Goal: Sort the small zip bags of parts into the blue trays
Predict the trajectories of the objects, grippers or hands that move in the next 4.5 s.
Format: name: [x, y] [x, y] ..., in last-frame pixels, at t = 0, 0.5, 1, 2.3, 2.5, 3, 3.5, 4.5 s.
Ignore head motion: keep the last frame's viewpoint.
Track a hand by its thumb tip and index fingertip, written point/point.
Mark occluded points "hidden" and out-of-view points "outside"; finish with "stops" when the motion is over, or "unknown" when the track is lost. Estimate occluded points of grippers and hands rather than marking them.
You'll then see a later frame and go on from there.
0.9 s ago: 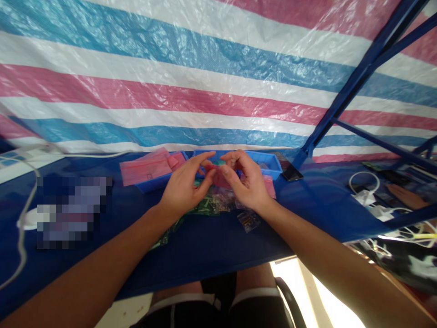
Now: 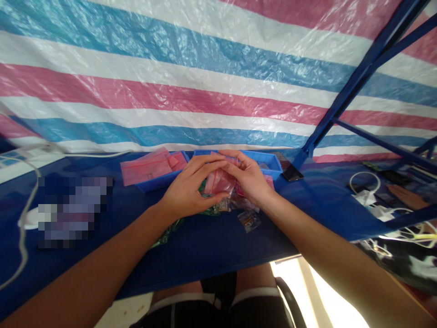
pink zip bag of small parts: [221, 182] [226, 184] [226, 181] [221, 170] [220, 166] [216, 160] [214, 163] [214, 171]
left hand: [228, 194]/[229, 165] [221, 191]/[231, 166] [214, 179]/[222, 169] [212, 174]/[210, 177] [213, 173]/[211, 169] [221, 178]/[205, 141] [215, 176]/[220, 168] [216, 175]/[218, 168]
right hand: [222, 164]/[221, 152] [225, 164]/[223, 159] [222, 164]/[217, 164] [230, 154]/[215, 169] [232, 155]/[217, 166] [224, 160]/[222, 164] [224, 160]/[221, 153] [226, 157]/[226, 178]

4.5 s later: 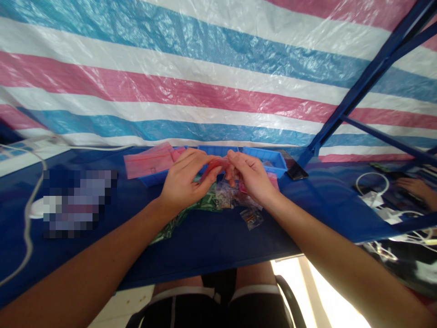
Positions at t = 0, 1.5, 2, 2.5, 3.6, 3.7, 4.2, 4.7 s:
pink zip bag of small parts: [218, 166] [218, 166] [224, 174] [224, 162] [223, 160] [223, 162] [221, 163] [218, 166]
left hand: [220, 170]/[221, 163] [226, 183]/[219, 144] [231, 200]/[236, 164] [217, 171]/[218, 166] [228, 185]/[228, 156] [225, 181]/[229, 158] [217, 170]/[224, 161] [220, 175]/[222, 161]
right hand: [230, 152]/[229, 174] [229, 153]/[231, 169] [231, 153]/[233, 165] [235, 147]/[231, 162] [231, 153]/[243, 170] [230, 154]/[243, 172] [234, 147]/[244, 168] [232, 150]/[237, 167]

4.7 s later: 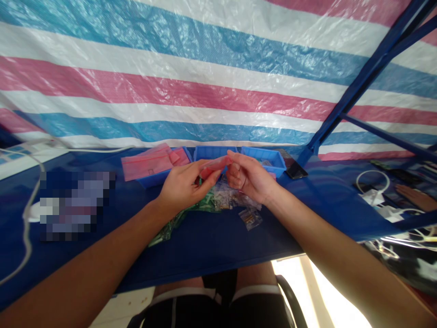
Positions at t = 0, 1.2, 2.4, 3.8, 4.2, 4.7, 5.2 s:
pink zip bag of small parts: [215, 167] [217, 174] [220, 161] [221, 167] [222, 172] [222, 175] [224, 183]
left hand: [218, 175]/[220, 162] [226, 188]/[217, 147] [219, 176]/[216, 162] [228, 187]/[219, 144] [226, 189]/[233, 165] [222, 187]/[231, 170] [222, 188]/[229, 175]
right hand: [228, 151]/[235, 167] [226, 159]/[224, 160] [235, 148]/[224, 163] [228, 156]/[227, 161] [228, 159]/[226, 157] [227, 157]/[224, 160] [224, 162]/[221, 168]

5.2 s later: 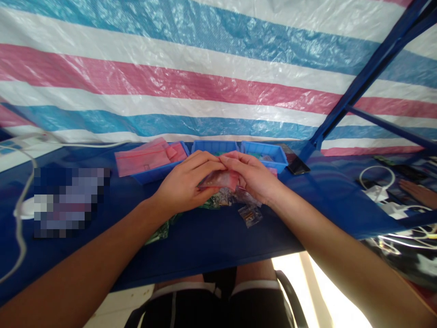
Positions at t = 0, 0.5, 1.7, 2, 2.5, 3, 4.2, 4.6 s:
pink zip bag of small parts: [222, 179] [218, 186] [222, 169] [228, 171] [215, 161] [223, 154] [233, 170] [235, 161]
left hand: [219, 184]/[227, 171] [222, 188]/[223, 178] [223, 183]/[226, 152] [219, 179]/[227, 168] [211, 166]/[209, 145] [214, 171]/[212, 144] [221, 187]/[231, 153] [215, 174]/[231, 162]
right hand: [221, 157]/[219, 163] [217, 164]/[220, 178] [228, 149]/[240, 168] [226, 150]/[237, 169] [227, 153]/[225, 150] [217, 165]/[217, 169] [216, 173]/[217, 184] [222, 163]/[219, 161]

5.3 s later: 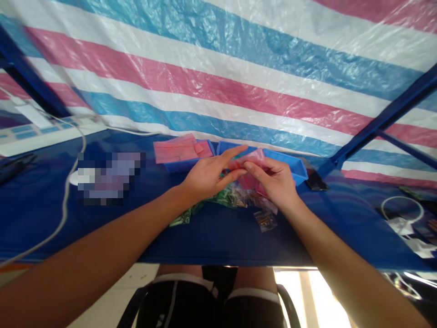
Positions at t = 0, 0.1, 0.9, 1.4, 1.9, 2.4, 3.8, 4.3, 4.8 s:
pink zip bag of small parts: [250, 168] [247, 170] [269, 150] [274, 148] [262, 156] [274, 171] [205, 145] [206, 138] [206, 138]
left hand: [242, 175]/[244, 148] [243, 175]/[245, 146] [238, 165]/[240, 148] [246, 181]/[254, 148] [238, 166]/[241, 147] [248, 196]/[255, 155] [205, 151]/[200, 148] [229, 166]/[231, 165] [234, 175]/[236, 176]
right hand: [247, 165]/[243, 162] [249, 162]/[247, 160] [290, 141]/[251, 167] [258, 154]/[259, 165] [264, 152]/[250, 152] [259, 151]/[265, 170] [246, 167]/[244, 168] [231, 192]/[226, 186] [231, 189]/[228, 186]

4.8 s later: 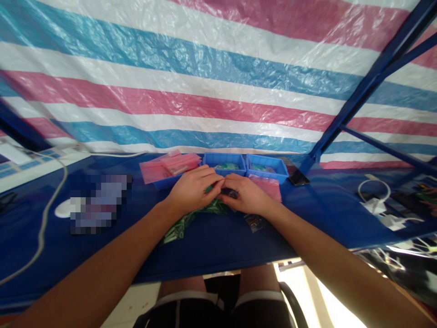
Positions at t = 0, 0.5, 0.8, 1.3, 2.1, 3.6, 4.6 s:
right hand: [220, 198]/[217, 195] [219, 202]/[217, 196] stops

